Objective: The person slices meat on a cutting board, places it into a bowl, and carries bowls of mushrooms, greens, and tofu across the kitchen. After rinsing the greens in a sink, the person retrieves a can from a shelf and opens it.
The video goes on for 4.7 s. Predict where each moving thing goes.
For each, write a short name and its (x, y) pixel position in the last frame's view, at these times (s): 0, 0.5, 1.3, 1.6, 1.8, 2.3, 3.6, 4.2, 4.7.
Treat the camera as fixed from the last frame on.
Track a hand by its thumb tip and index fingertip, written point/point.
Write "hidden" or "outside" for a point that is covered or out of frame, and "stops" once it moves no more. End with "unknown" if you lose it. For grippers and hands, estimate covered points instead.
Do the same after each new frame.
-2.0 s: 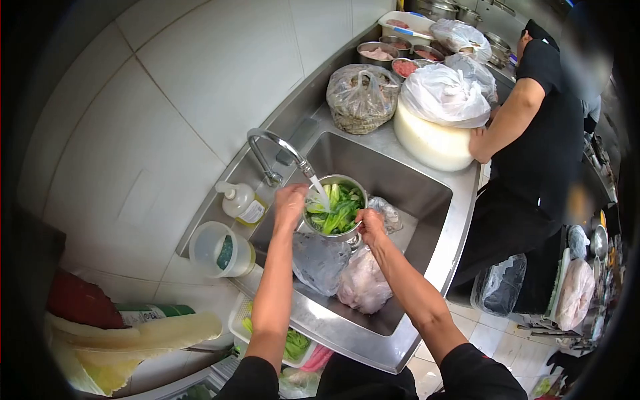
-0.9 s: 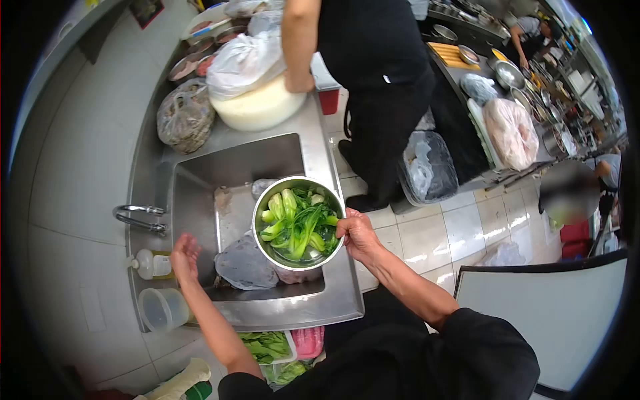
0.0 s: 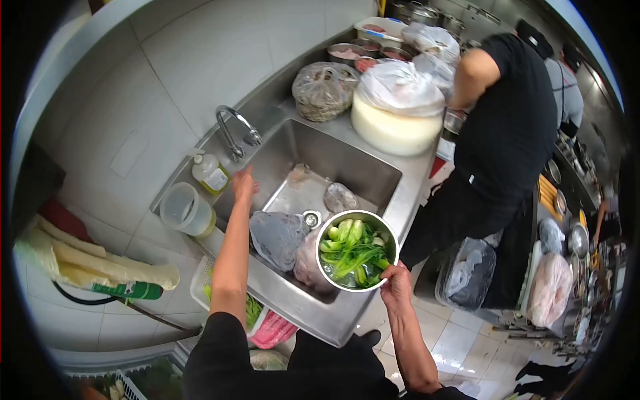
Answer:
steel bowl of leafy greens: (357, 250) (278, 172) (269, 170) (268, 169) (270, 171) (300, 227) (540, 364) (570, 329) (570, 322)
steel pot of tofu blocks: hidden hidden hidden hidden hidden hidden (573, 276) (573, 276) (558, 265)
left hand: (252, 164)/(250, 169) (238, 155)/(243, 161) (238, 161)/(246, 168) (239, 160)/(246, 167) (238, 160)/(245, 167) (249, 156)/(244, 156) (475, 353)/(468, 352) (577, 269)/(574, 262) (556, 248)/(556, 249)
right hand: (379, 267)/(385, 258) (301, 187)/(308, 184) (291, 182)/(296, 181) (290, 182)/(295, 181) (294, 185)/(298, 184) (325, 248)/(334, 247) (523, 379)/(524, 380) (560, 342)/(559, 344) (560, 331)/(559, 334)

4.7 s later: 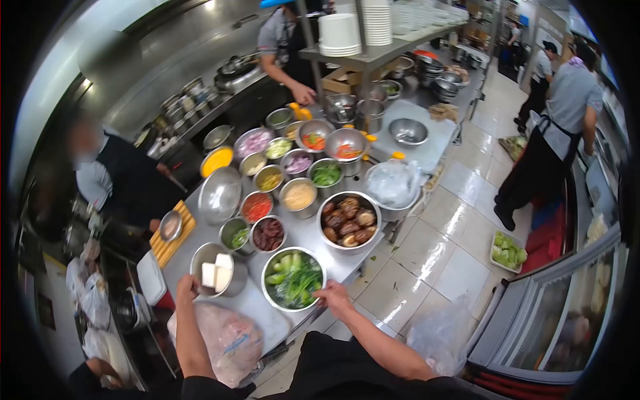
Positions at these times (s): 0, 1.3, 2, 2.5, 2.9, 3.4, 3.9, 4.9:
steel pot of tofu blocks: (217, 270) (381, 130) (412, 130) (402, 135) (399, 132) (399, 133) (399, 133) hidden
empty steel bowl: (408, 131) (432, 98) (430, 61) stops
brown cleaning cloth: (444, 111) (444, 111) (444, 111) (439, 113) (439, 108) (444, 96) (453, 91) hidden
left hand: (194, 274)/(193, 277) (358, 137)/(352, 126) (411, 143)/(407, 140) (402, 147)/(398, 146) (401, 144)/(398, 146) (447, 106)/(439, 105) (467, 96)/(465, 96) (490, 79)/(487, 80)
right hand: (313, 290)/(321, 289) (446, 105)/(446, 109) (437, 65)/(436, 68) (441, 117)/(437, 109) (434, 111)/(435, 105) (444, 108)/(441, 102) (493, 107)/(494, 109) (511, 99)/(511, 102)

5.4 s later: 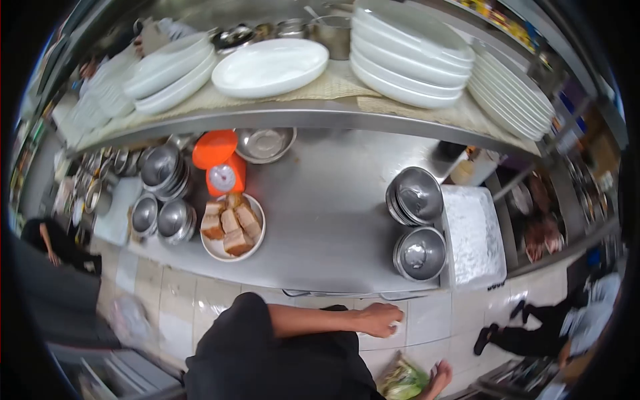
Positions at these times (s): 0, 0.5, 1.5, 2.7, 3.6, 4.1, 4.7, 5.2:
left hand: (392, 327)/(397, 319) (487, 325)/(486, 320) (552, 293)/(549, 290) (578, 247)/(575, 245) (576, 223)/(572, 222) (572, 183)/(568, 184) (554, 165)/(551, 166) (539, 114)/(534, 112)
right hand: (443, 359)/(444, 360) (478, 361)/(477, 362) (536, 326)/(535, 326) (567, 261)/(567, 262) (565, 207)/(563, 206) (553, 172)/(552, 172) (538, 125)/(536, 124) (525, 101)/(524, 99)

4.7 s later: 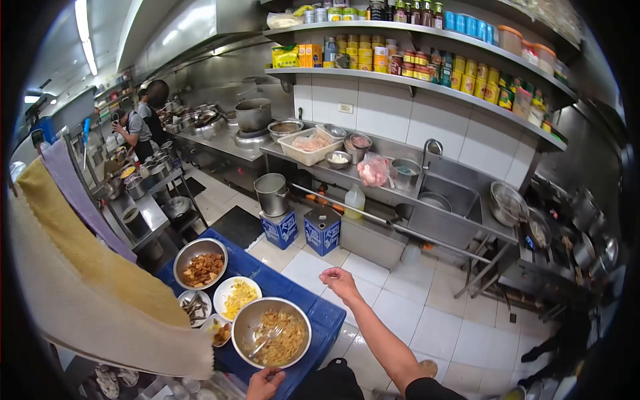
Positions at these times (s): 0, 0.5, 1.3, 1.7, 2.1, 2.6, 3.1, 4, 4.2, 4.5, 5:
green-labelled tin can: hidden hidden hidden hidden (324, 43) (329, 43) (328, 39) (312, 37) (309, 37) (314, 40) (362, 85)
left hand: (282, 373)/(280, 369) (351, 252)/(342, 245) (326, 232)/(315, 232) (329, 150)/(323, 147) (308, 132)/(305, 130) (287, 134)/(287, 134) (280, 130)/(282, 130) (292, 132)/(294, 134) (294, 131)/(296, 133) (299, 134)/(302, 136) (342, 133)/(348, 126)
right hand: (319, 274)/(323, 272) (403, 225)/(408, 221) (367, 65)/(370, 59) (341, 49)/(344, 42) (325, 42)/(327, 36) (320, 37)/(326, 34) (321, 40)/(324, 38) (310, 38)/(320, 26) (308, 38)/(317, 28) (307, 45)/(319, 31) (356, 94)/(366, 75)

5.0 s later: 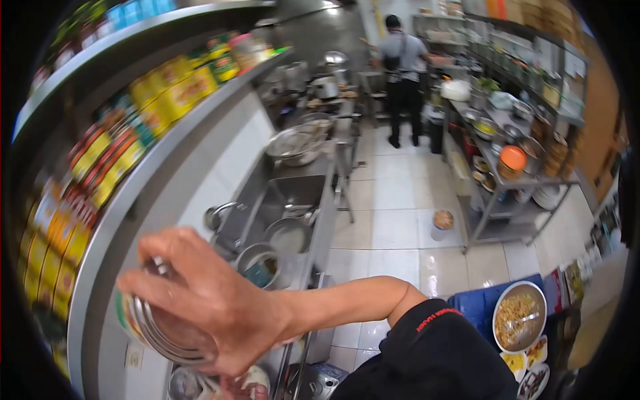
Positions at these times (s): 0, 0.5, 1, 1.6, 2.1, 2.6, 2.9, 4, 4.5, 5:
green-labelled tin can: (160, 318) (370, 239) (411, 186) (488, 164) (555, 171) (537, 108) (542, 107) (603, 132) (588, 147) (558, 136)
left hand: (258, 385)/(227, 370) (384, 250)/(366, 225) (427, 196)/(417, 181) (487, 162)/(489, 154) (553, 173)/(548, 155) (540, 103)/(536, 95) (547, 97)/(542, 94) (605, 126)/(599, 116) (596, 145)/(586, 138) (566, 133)/(555, 129)
right hand: (192, 349)/(134, 278) (397, 246)/(379, 201) (420, 184)/(411, 165) (503, 173)/(508, 174) (551, 166)/(555, 163) (552, 115)/(547, 99) (588, 124)/(589, 121) (587, 154)/(587, 155) (574, 146)/(572, 144) (564, 135)/(564, 135)

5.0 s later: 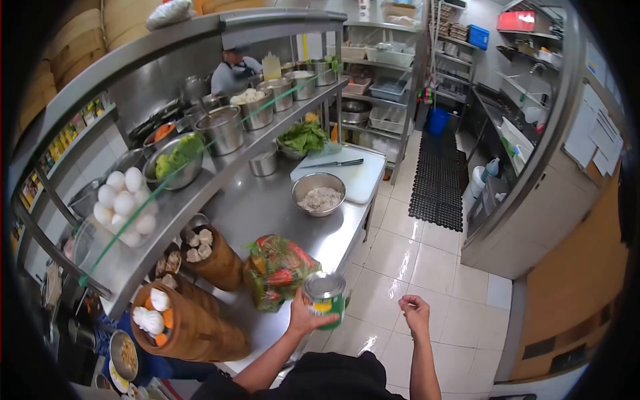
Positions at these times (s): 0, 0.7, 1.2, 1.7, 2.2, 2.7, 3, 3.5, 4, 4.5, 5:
green-labelled tin can: (324, 299) (318, 240) (320, 240) (317, 241) (317, 235) (325, 244) stops
black-handled can opener: hidden hidden hidden hidden (345, 173) (339, 203) (342, 210) (335, 212) hidden hidden hidden
left hand: (335, 313)/(315, 284) (337, 237)/(306, 237) (337, 236)/(303, 239) unknown
right hand: (399, 301)/(401, 299) (356, 64)/(358, 56) (287, 4)/(290, 1) unknown

